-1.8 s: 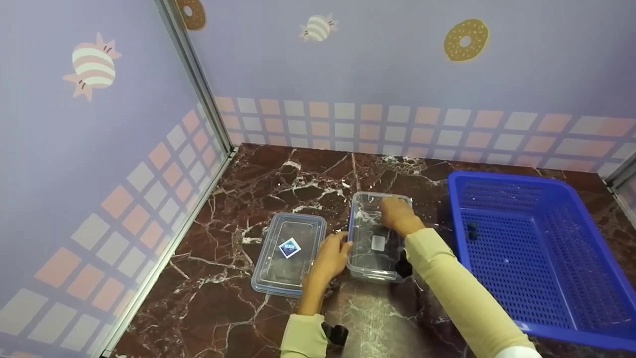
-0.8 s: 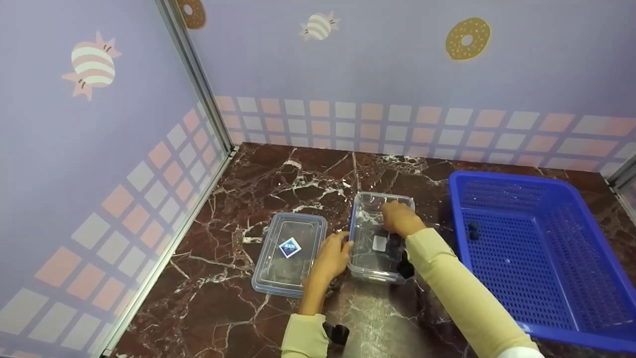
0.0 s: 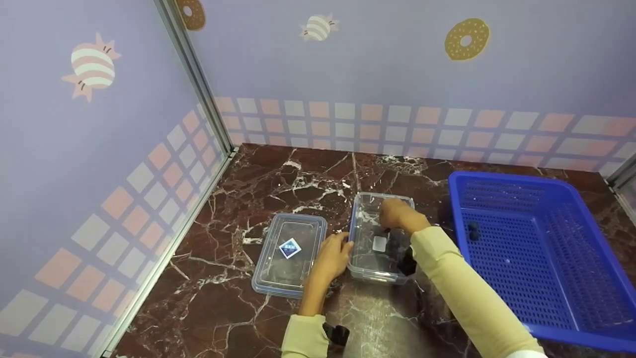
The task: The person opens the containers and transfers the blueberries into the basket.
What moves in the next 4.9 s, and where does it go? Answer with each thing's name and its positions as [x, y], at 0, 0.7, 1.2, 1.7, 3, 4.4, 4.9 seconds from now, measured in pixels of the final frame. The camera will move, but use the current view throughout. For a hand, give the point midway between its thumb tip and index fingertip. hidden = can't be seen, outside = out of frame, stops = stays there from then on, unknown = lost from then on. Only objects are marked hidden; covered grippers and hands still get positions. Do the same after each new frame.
dark blueberry: hidden [389, 216] [419, 203] [459, 197] [488, 231] [484, 240] [484, 240]
right hand: [384, 220] [383, 208] [412, 193] [454, 186] [484, 220] [451, 182] [411, 195]

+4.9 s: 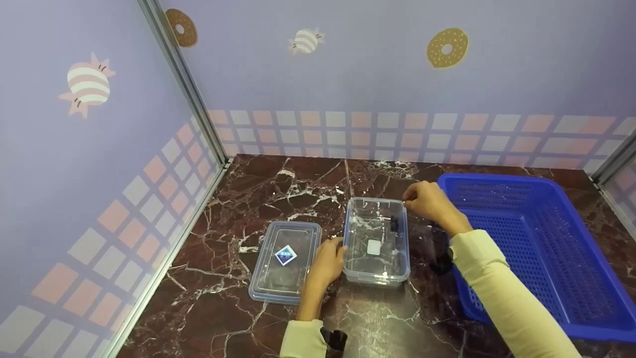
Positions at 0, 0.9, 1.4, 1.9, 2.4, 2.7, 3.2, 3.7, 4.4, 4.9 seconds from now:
dark blueberry: [395, 228] hidden hidden hidden hidden [385, 219] [404, 210] [432, 204] [479, 219] [484, 235]
right hand: [402, 198] [385, 218] [382, 223] [381, 220] [386, 220] [384, 214] [399, 203] [427, 196] [475, 211] [482, 224]

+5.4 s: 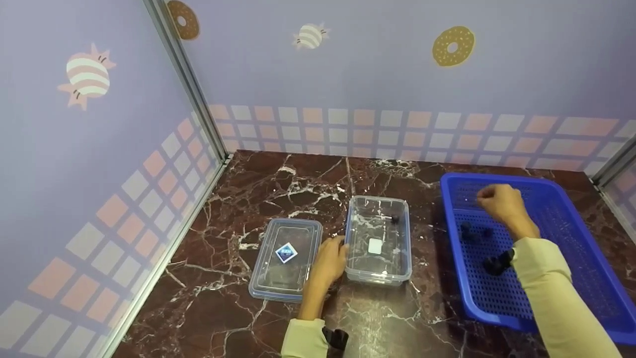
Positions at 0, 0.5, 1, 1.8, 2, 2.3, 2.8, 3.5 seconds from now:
dark blueberry: [396, 219] [396, 219] hidden hidden hidden hidden hidden [413, 206]
right hand: [472, 197] [421, 193] [390, 211] [384, 215] [383, 215] [384, 216] [386, 215] [404, 202]

